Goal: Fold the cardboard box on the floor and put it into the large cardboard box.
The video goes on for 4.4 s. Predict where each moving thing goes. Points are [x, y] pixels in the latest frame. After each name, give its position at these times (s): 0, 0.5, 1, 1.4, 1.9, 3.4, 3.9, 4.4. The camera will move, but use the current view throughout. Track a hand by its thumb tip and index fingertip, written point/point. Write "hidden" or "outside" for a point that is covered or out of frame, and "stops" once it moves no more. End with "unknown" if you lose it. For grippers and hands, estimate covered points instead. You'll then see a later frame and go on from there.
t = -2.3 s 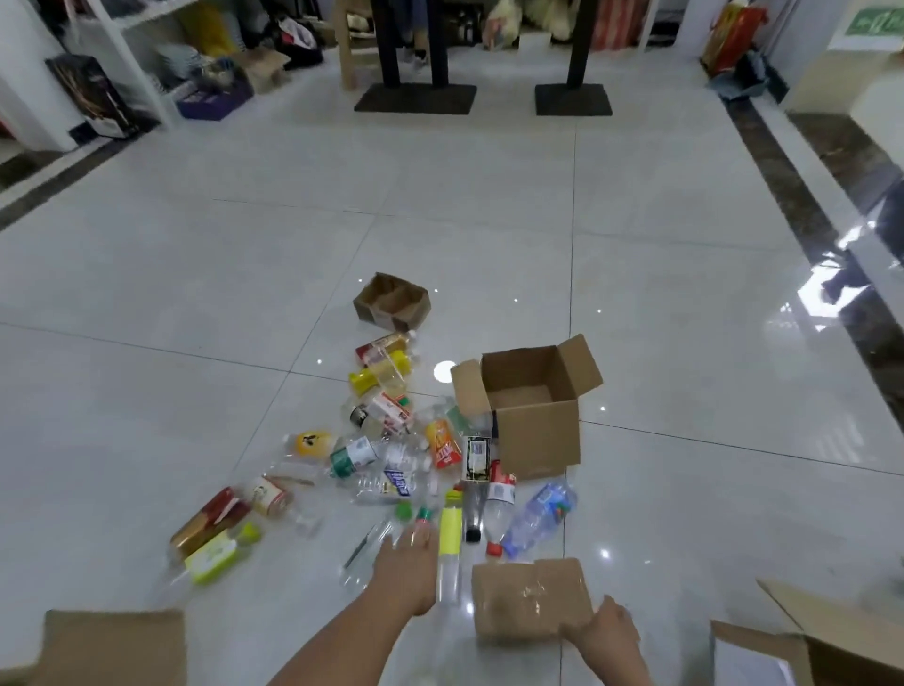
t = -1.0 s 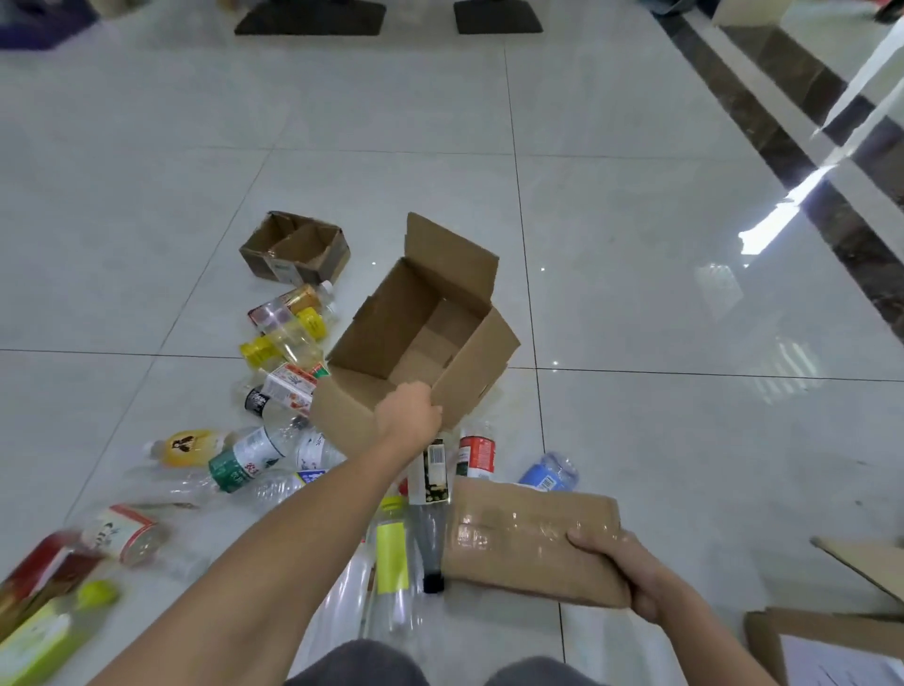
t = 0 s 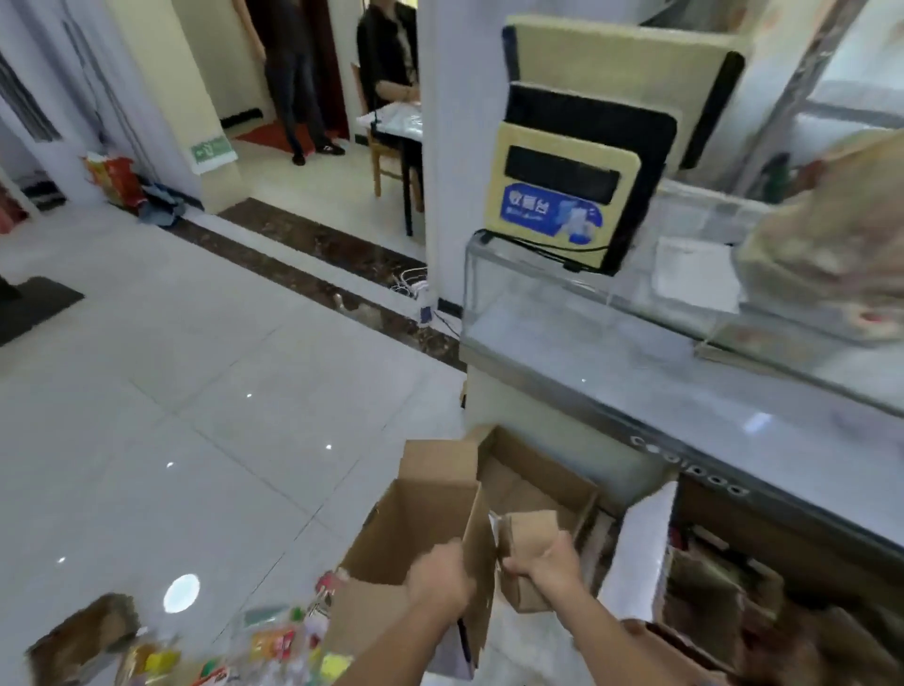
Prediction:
small taped cardboard box: [528, 557] outside outside outside outside outside hidden hidden
open cardboard box with tabbed flaps: [420, 559] outside outside outside [875, 518] outside outside outside
left hand: [466, 573]/[465, 564] outside outside [855, 620]/[836, 595] [830, 585]/[815, 558] outside outside [706, 677]/[655, 649]
right hand: [492, 562]/[534, 545] outside outside outside outside outside/[903, 624] outside [747, 632]/[739, 633]

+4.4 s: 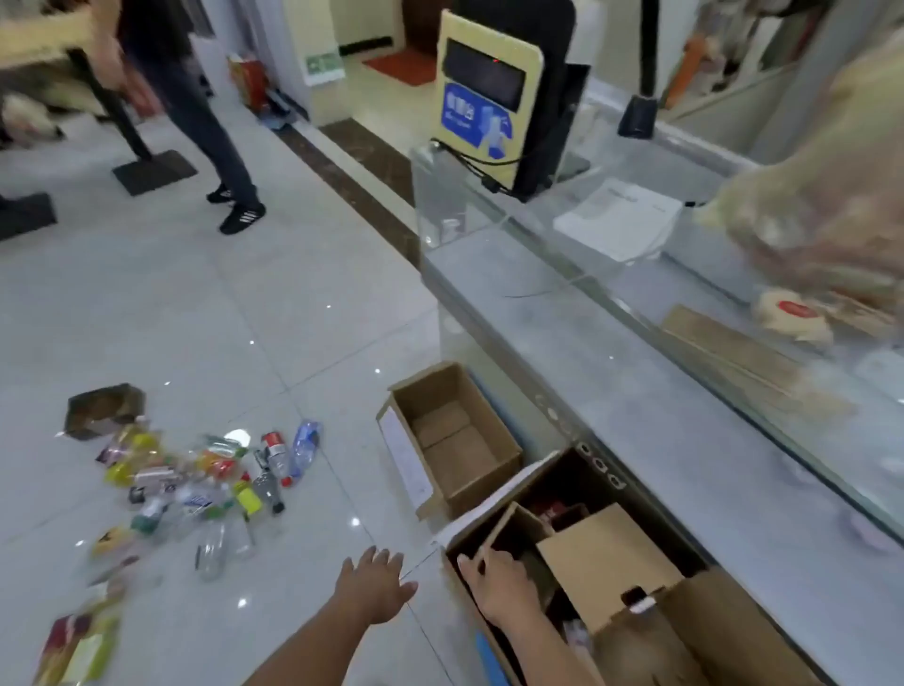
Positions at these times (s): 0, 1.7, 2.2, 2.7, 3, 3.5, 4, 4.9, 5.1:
small cardboard box with shipping label: [105, 410] [105, 410] [105, 410] [105, 410] [105, 410] [105, 410] [105, 415] [20, 432] [29, 381]
right hand: [462, 552]/[475, 561] [94, 543]/[100, 529] [97, 515]/[100, 502] [122, 449]/[124, 437] [131, 451]/[135, 439] [112, 435]/[111, 420] [106, 433]/[113, 424] outside outside/[11, 386]

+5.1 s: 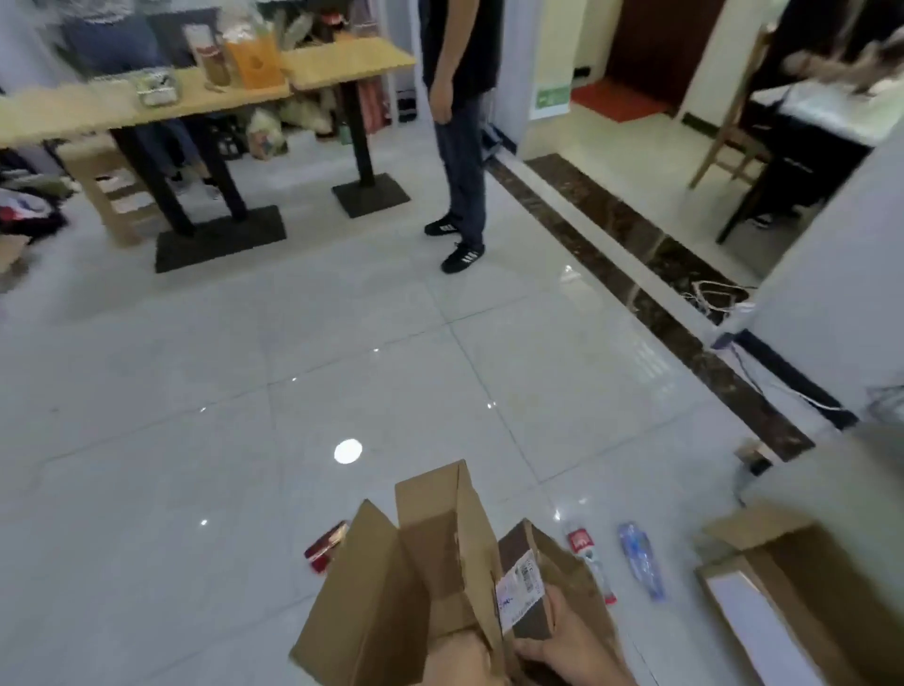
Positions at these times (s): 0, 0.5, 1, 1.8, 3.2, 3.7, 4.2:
long cardboard box with black Chinese characters: [440, 680] outside outside hidden hidden hidden hidden
small cardboard box with shipping label: [551, 594] outside hidden hidden hidden hidden hidden
right hand: [514, 661]/[526, 595] outside outside unknown

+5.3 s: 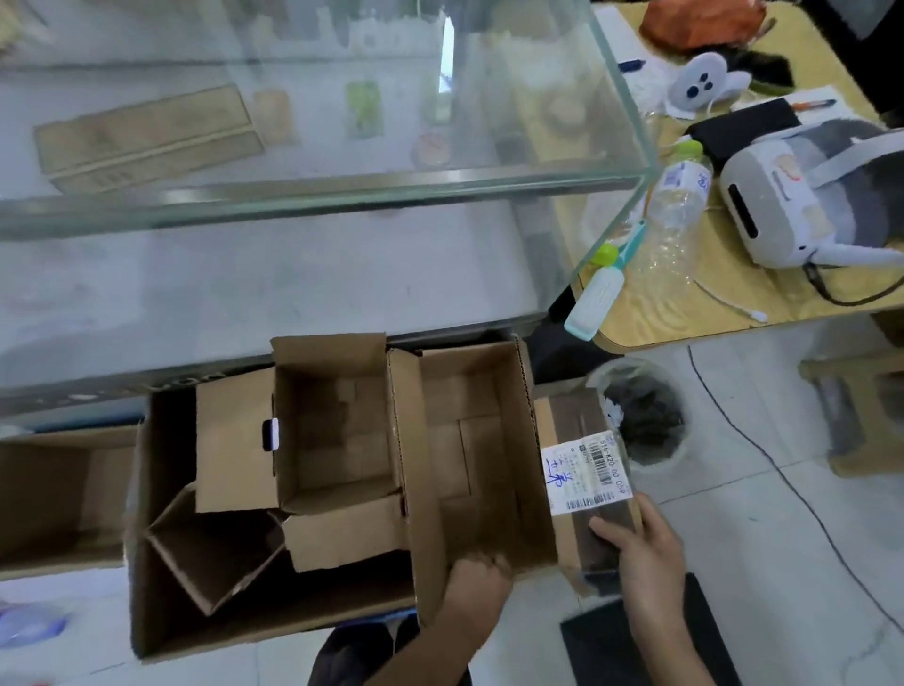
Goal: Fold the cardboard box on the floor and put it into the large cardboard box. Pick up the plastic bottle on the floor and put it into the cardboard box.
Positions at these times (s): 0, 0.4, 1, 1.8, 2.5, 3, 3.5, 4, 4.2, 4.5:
long cardboard box with black Chinese characters: [473, 460] [465, 480] [482, 455] [482, 455] [482, 455] hidden hidden hidden hidden hidden
small cardboard box with shipping label: [586, 484] [584, 482] outside [123, 567] [154, 467] [255, 426] [89, 459] hidden hidden hidden
left hand: [479, 577]/[486, 552] [481, 589]/[478, 565] outside [200, 583]/[172, 558] [186, 618]/[175, 569] [194, 633]/[179, 572] [38, 679]/[59, 646] outside outside outside
right hand: [590, 520]/[596, 485] [578, 538]/[598, 491] outside/[54, 685] [160, 586]/[169, 550] [174, 415]/[178, 416] [258, 378]/[252, 383] [71, 458]/[102, 443] outside outside outside

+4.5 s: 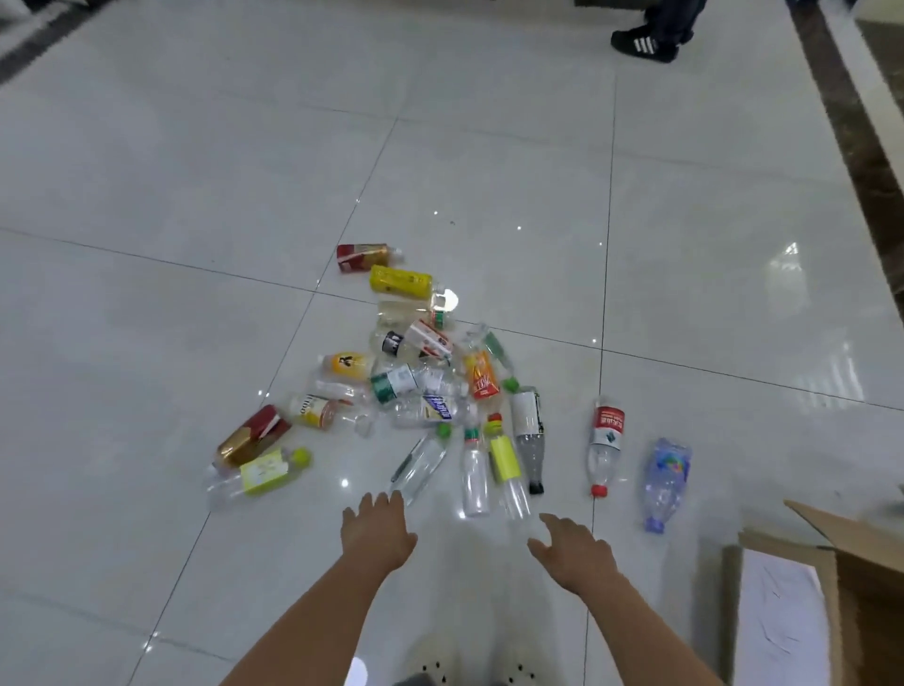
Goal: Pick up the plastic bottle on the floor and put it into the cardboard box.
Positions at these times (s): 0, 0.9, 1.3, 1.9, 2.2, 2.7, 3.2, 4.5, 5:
clear bottle with red, white and green label: [476, 474] [476, 474] [455, 503] [458, 518] [503, 522] [604, 498] outside [837, 602] [837, 602]
clear tea bottle with yellow-green label: [507, 470] [507, 470] [498, 478] [548, 518] [565, 550] [660, 553] outside hidden hidden
left hand: [412, 529]/[395, 492] [449, 445]/[472, 428] [440, 457]/[460, 439] [435, 478]/[457, 460] [478, 490]/[482, 467] [571, 484]/[566, 478] outside [634, 444]/[608, 421] [626, 478]/[584, 465]
right hand: [531, 536]/[542, 513] [484, 455]/[502, 427] [478, 461]/[489, 413] [551, 527]/[596, 512] [565, 578]/[609, 555] [629, 566]/[655, 572] outside [701, 472]/[710, 466] [634, 505]/[660, 516]

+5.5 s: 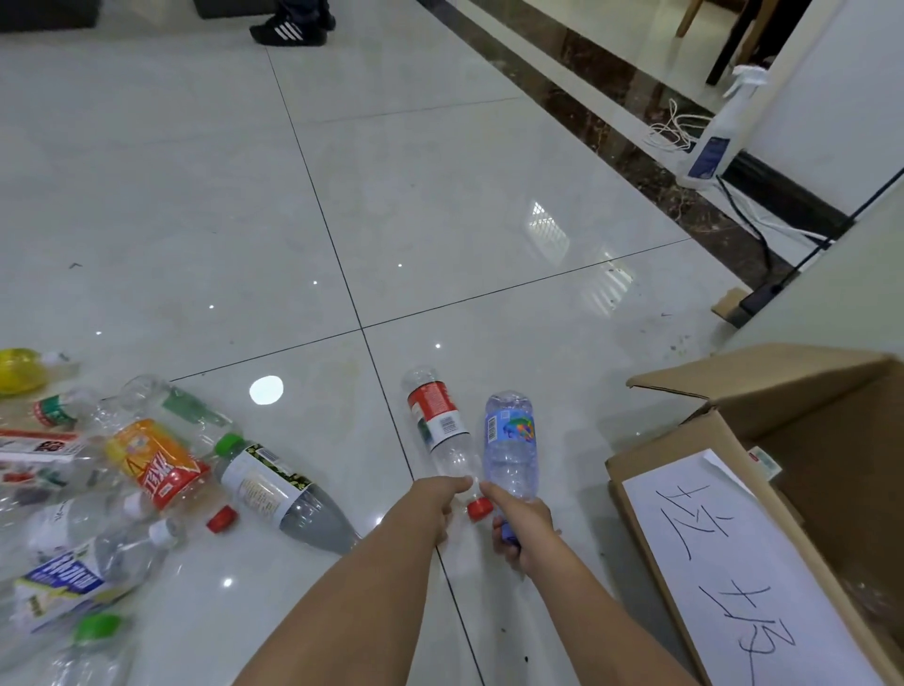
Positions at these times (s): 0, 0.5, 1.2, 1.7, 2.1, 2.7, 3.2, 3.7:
water bottle with red label and red cap: [445, 436] [434, 427] [685, 252] outside [852, 519] [801, 534] hidden hidden
blue plastic bottle: [510, 457] [493, 472] [741, 355] outside [884, 598] [845, 626] hidden hidden
left hand: [474, 474]/[460, 488] [488, 461]/[478, 468] [697, 363]/[677, 354] [825, 526]/[812, 491] [806, 528]/[786, 502] [875, 452]/[863, 428] [244, 405]/[213, 387] [199, 479]/[121, 516]
right hand: [480, 486]/[496, 504] [468, 505]/[489, 519] [685, 386]/[702, 413] [900, 581]/outside [839, 560]/[855, 606] [837, 502]/[808, 543] [384, 317]/[392, 331] [268, 514]/[337, 463]

